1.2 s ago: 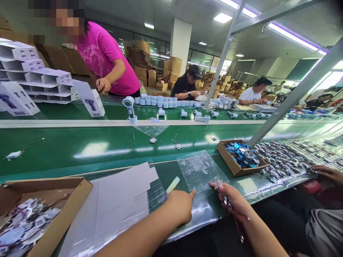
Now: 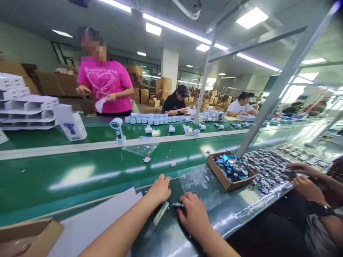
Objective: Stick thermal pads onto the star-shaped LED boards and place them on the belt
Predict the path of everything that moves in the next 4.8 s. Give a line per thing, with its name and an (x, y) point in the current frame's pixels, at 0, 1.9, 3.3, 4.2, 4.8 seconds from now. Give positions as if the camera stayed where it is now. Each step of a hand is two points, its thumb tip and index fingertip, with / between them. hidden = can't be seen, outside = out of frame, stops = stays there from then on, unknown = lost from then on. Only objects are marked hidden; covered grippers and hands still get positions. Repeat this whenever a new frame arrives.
pale green utility knife: (160, 213) (160, 213) outside outside outside
bunch of wired star LED boards: (180, 206) (187, 211) stops
right hand: (182, 210)/(180, 204) (143, 249)/(149, 237) outside outside outside

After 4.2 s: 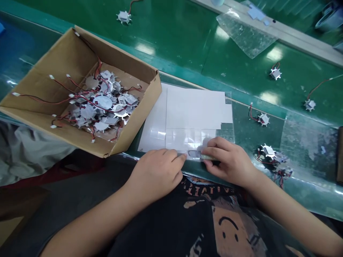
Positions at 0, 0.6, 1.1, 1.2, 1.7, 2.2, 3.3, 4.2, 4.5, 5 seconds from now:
pale green utility knife: (203, 155) (205, 157) (205, 156) (206, 156) (206, 155) (206, 156) (252, 136) (261, 138) stops
wired star-shaped LED board: hidden hidden hidden hidden hidden hidden hidden (180, 146) (195, 153) (202, 143)
small grey thermal pad: hidden hidden hidden hidden hidden (193, 154) hidden hidden hidden (244, 135)
left hand: (178, 165)/(186, 157) (179, 162)/(185, 158) (180, 152)/(180, 153) (182, 151)/(180, 152) (184, 150)/(181, 153) (182, 150)/(179, 154) (181, 148)/(178, 154) (192, 148)/(189, 151) (204, 154)/(202, 155) (215, 164)/(217, 130)
right hand: (208, 160)/(202, 153) (209, 160)/(203, 153) (209, 159)/(202, 153) (208, 160)/(202, 153) (208, 160)/(202, 153) (208, 159)/(202, 154) (249, 147)/(252, 138) (234, 190)/(209, 153) (227, 159)/(200, 146) (287, 153)/(239, 133)

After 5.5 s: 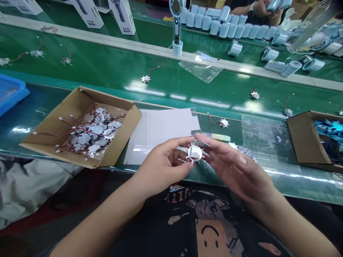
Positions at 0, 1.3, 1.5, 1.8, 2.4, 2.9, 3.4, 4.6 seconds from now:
pale green utility knife: (219, 137) (219, 137) (219, 137) (219, 137) (221, 139) (263, 143) (220, 156) (173, 159)
wired star-shaped LED board: (195, 153) (194, 152) (193, 147) (199, 139) (196, 90) (202, 97) stops
wired star-shaped LED board: (224, 123) (224, 123) (224, 123) (224, 123) (224, 123) (225, 120) (136, 149) hidden
small grey thermal pad: (197, 136) (193, 144) (193, 147) (199, 139) hidden hidden hidden hidden
left hand: (195, 165)/(194, 141) (198, 163)/(200, 139) (196, 159)/(195, 136) (203, 150)/(199, 131) (198, 87)/(204, 77) (222, 120)/(221, 119) (141, 151)/(145, 151) (152, 169)/(152, 170)
right hand: (236, 161)/(201, 140) (221, 179)/(198, 145) (198, 184)/(192, 144) (206, 165)/(208, 138) (229, 145)/(225, 141) (271, 142)/(261, 137) (220, 163)/(217, 154) (179, 162)/(173, 156)

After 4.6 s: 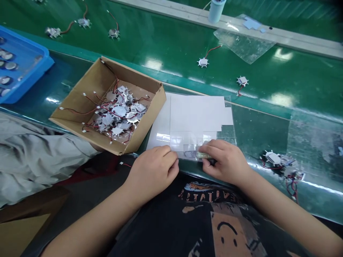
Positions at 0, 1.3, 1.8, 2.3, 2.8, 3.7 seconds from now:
pale green utility knife: (201, 155) (201, 154) (201, 153) (202, 154) (205, 155) (288, 134)
wired star-shaped LED board: hidden hidden hidden hidden (174, 149) (217, 133)
left hand: (176, 160)/(174, 161) (173, 151)/(176, 151) (177, 152)/(177, 152) (178, 150)/(176, 154) (176, 149)/(177, 151) (224, 136)/(226, 140)
right hand: (206, 159)/(199, 150) (206, 158)/(198, 150) (206, 158)/(198, 150) (207, 159)/(200, 151) (208, 161)/(204, 155) (265, 180)/(237, 142)

